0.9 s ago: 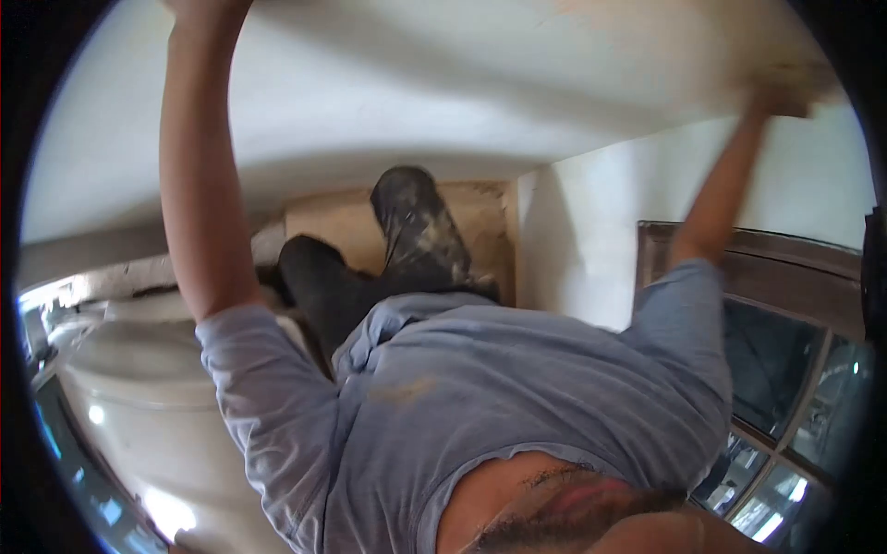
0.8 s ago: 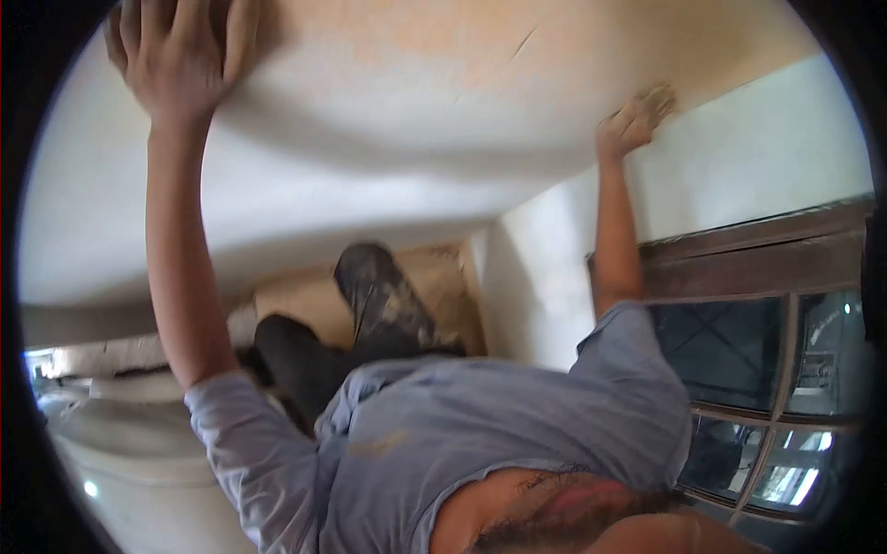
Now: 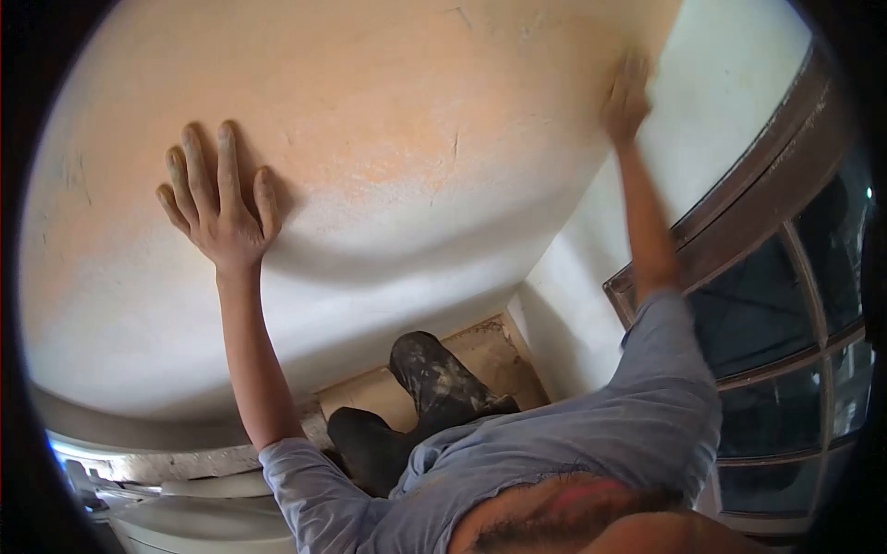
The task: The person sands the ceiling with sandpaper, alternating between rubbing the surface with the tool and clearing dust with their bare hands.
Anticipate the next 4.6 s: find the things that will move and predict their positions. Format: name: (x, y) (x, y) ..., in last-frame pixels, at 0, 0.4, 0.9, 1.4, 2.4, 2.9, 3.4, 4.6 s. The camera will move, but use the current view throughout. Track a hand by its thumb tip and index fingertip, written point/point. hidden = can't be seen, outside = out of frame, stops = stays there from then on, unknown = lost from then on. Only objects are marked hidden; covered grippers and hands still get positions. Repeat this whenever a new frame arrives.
small piece of sandpaper: (633, 72) (567, 156) (535, 23) (475, 2) outside (317, 166) (316, 173) (481, 191)
left hand: (258, 165)/(224, 127) (254, 168)/(220, 129) (250, 172)/(220, 134) (255, 175)/(235, 133) (235, 188)/(200, 151) (221, 194)/(186, 163) (217, 201)/(185, 171) (211, 193)/(188, 166)
right hand: (618, 69)/(630, 49) (545, 161)/(555, 137) (500, 33)/outside unknown

